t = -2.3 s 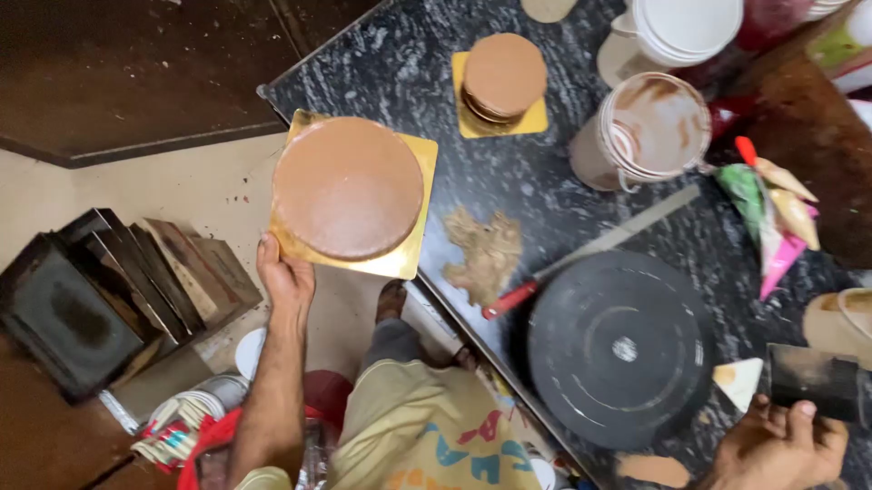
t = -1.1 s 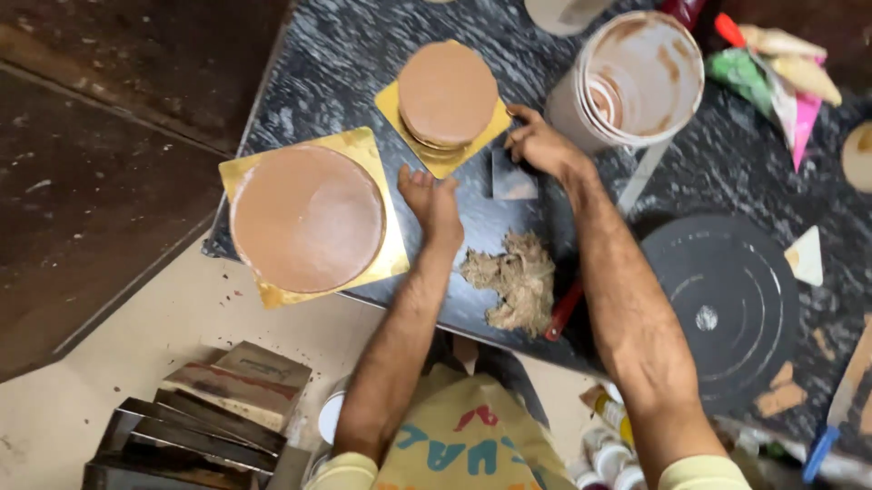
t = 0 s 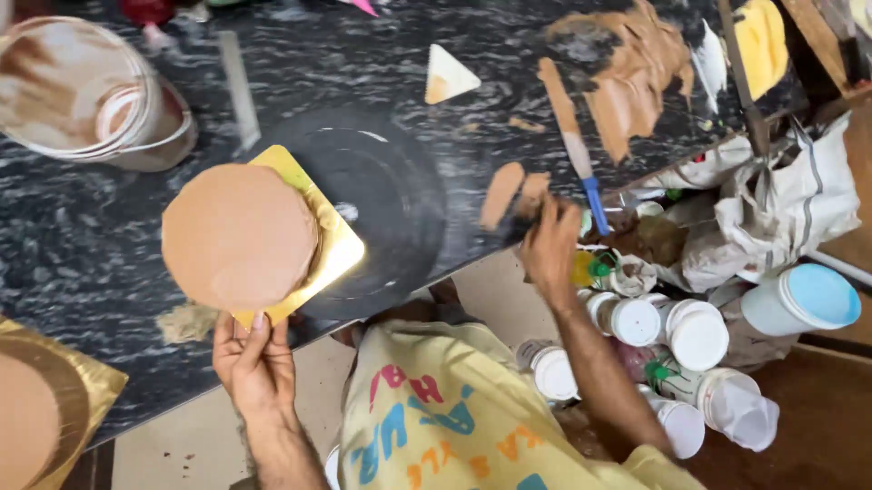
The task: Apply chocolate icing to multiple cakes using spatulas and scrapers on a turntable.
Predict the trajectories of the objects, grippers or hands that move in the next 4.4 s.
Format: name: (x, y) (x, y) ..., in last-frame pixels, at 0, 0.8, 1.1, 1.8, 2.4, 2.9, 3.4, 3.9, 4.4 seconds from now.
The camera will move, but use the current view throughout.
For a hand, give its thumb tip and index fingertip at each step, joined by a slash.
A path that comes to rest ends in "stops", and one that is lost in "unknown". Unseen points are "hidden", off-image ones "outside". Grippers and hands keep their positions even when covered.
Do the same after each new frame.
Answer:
small chocolate cake on gold board: (245, 238) (284, 215) (289, 214) (287, 206) (297, 193) (293, 203) (293, 205) (296, 200) (327, 253)
round black turntable: (346, 214) (346, 214) (346, 214) (346, 214) (346, 214) (346, 214) (346, 214) (346, 214) (312, 199)
blue-handled icing spatula: (575, 147) (635, 176) (606, 155) (598, 154) (516, 187) (514, 175) (512, 194) (476, 168) (530, 168)
left hand: (258, 317)/(233, 289) (294, 297)/(259, 261) (304, 296)/(260, 265) (296, 295)/(255, 262) (308, 285)/(267, 256) (310, 288)/(266, 265) (312, 290)/(267, 268) (308, 290)/(269, 269) (323, 296)/(272, 289)
right hand: (537, 232)/(542, 191) (640, 193)/(641, 172) (611, 192)/(593, 159) (599, 184)/(607, 160) (543, 229)/(531, 215) (531, 226)/(532, 197) (539, 258)/(541, 233) (513, 208)/(511, 184) (544, 227)/(535, 194)

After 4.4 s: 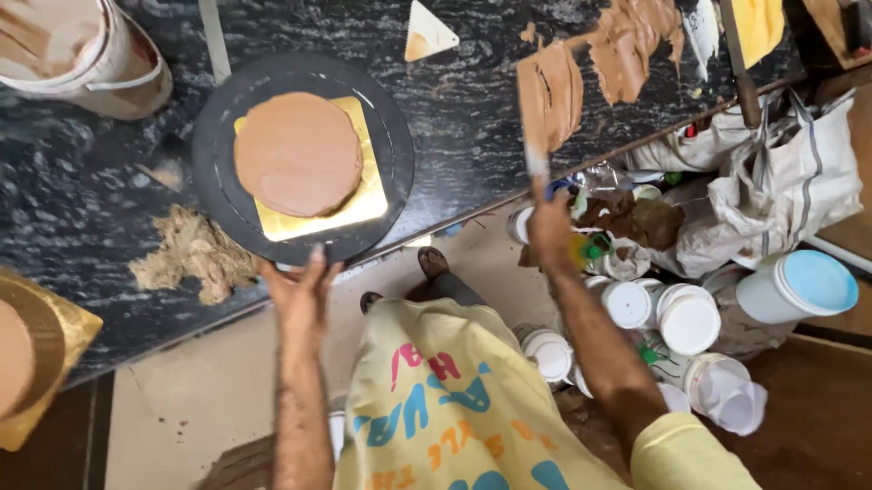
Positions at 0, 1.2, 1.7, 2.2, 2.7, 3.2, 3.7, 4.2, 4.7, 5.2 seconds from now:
round black turntable: (302, 159) (302, 226) (331, 218) (341, 185) (360, 182) (349, 174) (360, 199) (289, 218) (286, 217) (335, 207)
blue-handled icing spatula: (535, 147) (591, 156) (585, 198) (388, 150) (314, 201) (300, 204) (455, 229) (572, 155) (574, 157) (554, 191)
left hand: (314, 259)/(266, 250) (343, 282)/(270, 302) (294, 293)/(238, 300) (383, 274)/(362, 259) (377, 255)/(355, 256) (367, 250)/(343, 252) (329, 244)/(294, 241) (287, 281)/(273, 280) (293, 286)/(284, 285) (297, 269)/(279, 279)
right hand: (545, 209)/(538, 175) (625, 187)/(612, 167) (611, 219)/(594, 198) (440, 154)/(396, 134) (322, 206)/(318, 189) (310, 206)/(304, 196) (529, 256)/(448, 241) (590, 177)/(581, 155) (596, 180)/(577, 158) (573, 205)/(557, 185)

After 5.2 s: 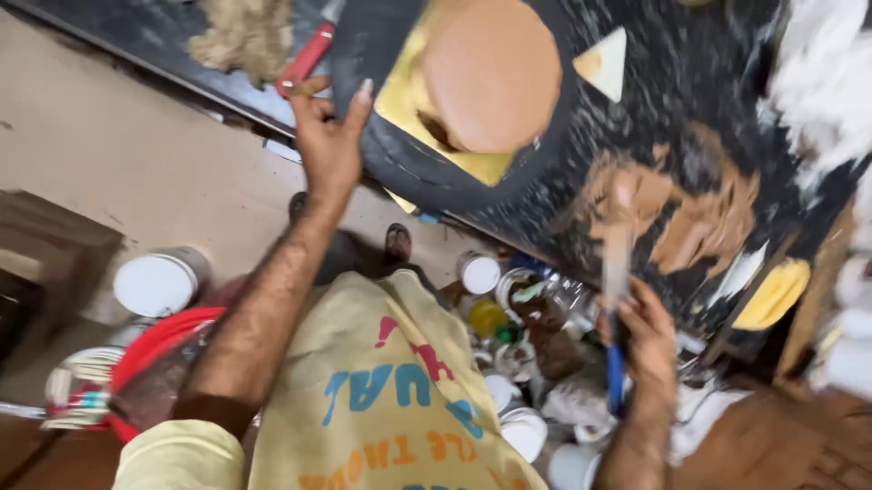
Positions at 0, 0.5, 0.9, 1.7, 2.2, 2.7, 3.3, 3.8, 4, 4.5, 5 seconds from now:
round black turntable: (456, 88) (449, 127) (461, 125) (492, 122) (476, 127) (454, 103) (443, 91) (376, 38) (368, 42) (364, 43) (407, 92)
blue-handled icing spatula: (616, 279) (693, 217) (623, 157) (503, 109) (483, 148) (494, 154) (615, 277) (574, 243) (574, 267) (584, 253) (519, 283)
left hand: (365, 97)/(328, 82) (443, 202)/(425, 160) (438, 204)/(437, 164) (457, 224)/(436, 205) (447, 211)/(422, 192) (424, 165)/(399, 133) (374, 119)/(366, 102) (315, 111)/(308, 91) (310, 114)/(302, 93) (295, 107)/(288, 97) (302, 115)/(302, 122)
right hand: (621, 304)/(620, 277) (765, 257)/(752, 212) (731, 195)/(664, 140) (536, 120)/(535, 82) (517, 176)/(516, 139) (535, 193)/(511, 151) (628, 326)/(636, 285) (574, 263)/(583, 250) (558, 279)/(569, 261) (583, 269)/(592, 249) (526, 298)/(526, 277)

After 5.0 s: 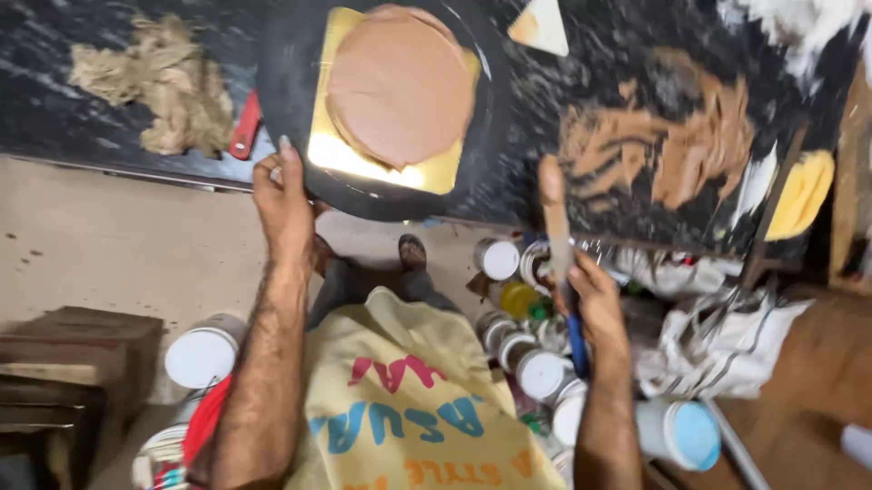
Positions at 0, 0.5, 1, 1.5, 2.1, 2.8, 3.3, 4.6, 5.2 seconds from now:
round black turntable: (384, 95) (424, 122) (435, 115) (432, 101) (378, 130) (345, 115) (344, 99) (338, 131) (361, 122)
blue-handled icing spatula: (560, 256) (603, 165) (483, 116) (488, 59) (517, 238) (633, 237) (639, 220) (556, 274) (438, 113)
left hand: (288, 151)/(292, 158) (427, 230)/(426, 221) (434, 223)/(429, 209) (435, 216)/(420, 203) (369, 163)/(350, 141) (239, 151)/(220, 145) (250, 156)/(251, 155) (221, 166)/(221, 153) (384, 202)/(373, 188)
right hand: (571, 270)/(565, 248) (676, 210)/(662, 153) (529, 126)/(499, 108) (551, 61)/(514, 53) (602, 270)/(527, 236) (625, 263)/(638, 244) (620, 228)/(630, 208) (564, 292)/(557, 266) (504, 136)/(464, 96)

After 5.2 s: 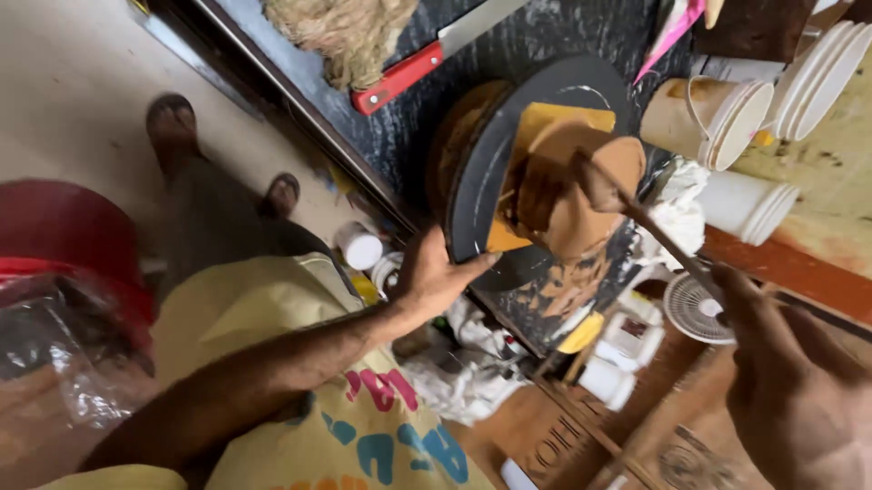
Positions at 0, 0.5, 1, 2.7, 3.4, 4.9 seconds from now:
round black turntable: (541, 174) (544, 168) (549, 171) (559, 216) (556, 151) (574, 189)
blue-handled icing spatula: (668, 245) (625, 234) (616, 270) hidden (588, 342) (552, 264)
left hand: (493, 254)/(477, 228) (499, 251)/(485, 227) (506, 229)/(482, 194) (481, 117)/(438, 91) (436, 214)/(407, 182) (403, 198)/(377, 161)
right hand: (759, 328)/(733, 266) (682, 286)/(652, 235) (668, 313)/(648, 267) unknown

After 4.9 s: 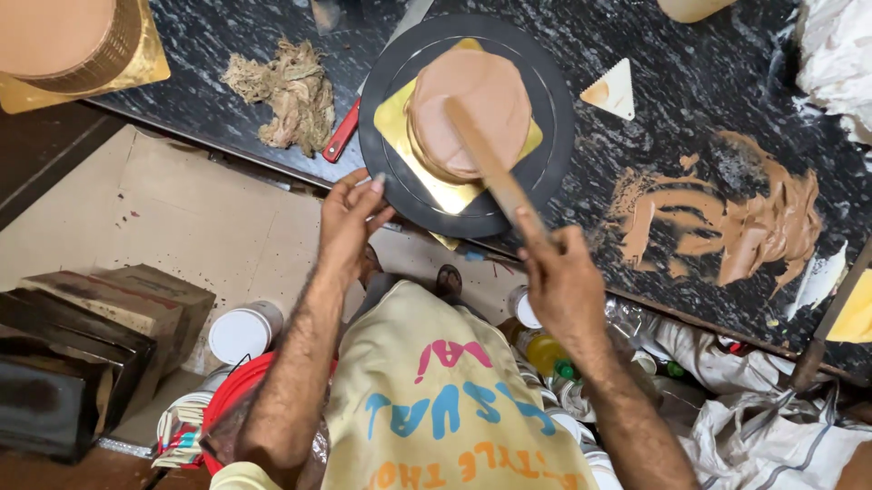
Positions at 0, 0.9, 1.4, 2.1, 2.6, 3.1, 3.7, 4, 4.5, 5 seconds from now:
round black turntable: (466, 127) (470, 113) (477, 116) (507, 128) (481, 98) (525, 78) (544, 98) (485, 111) stops
blue-handled icing spatula: (507, 193) (539, 183) (527, 189) (472, 186) (693, 231) (699, 265) (698, 222) (541, 214) (659, 209) hidden
clear rectangular scraper: (330, 14) (330, 14) (330, 14) (330, 14) (330, 14) (330, 14) (330, 14) (330, 14) (330, 14) (399, 1)
left hand: (380, 186)/(373, 175) (422, 207)/(414, 207) (411, 220)/(390, 180) (452, 276)/(443, 232) (422, 191)/(417, 184) (414, 170)/(412, 165) (440, 197)/(433, 193) (507, 326)/(512, 309) unknown
right hand: (527, 251)/(525, 211) (549, 254)/(551, 213) (536, 260)/(541, 220) (490, 264)/(496, 215) (645, 287)/(672, 274) (666, 312)/(669, 308) (673, 270)/(691, 259) (548, 271)/(556, 246) (608, 246)/(620, 219) (410, 18)/outside

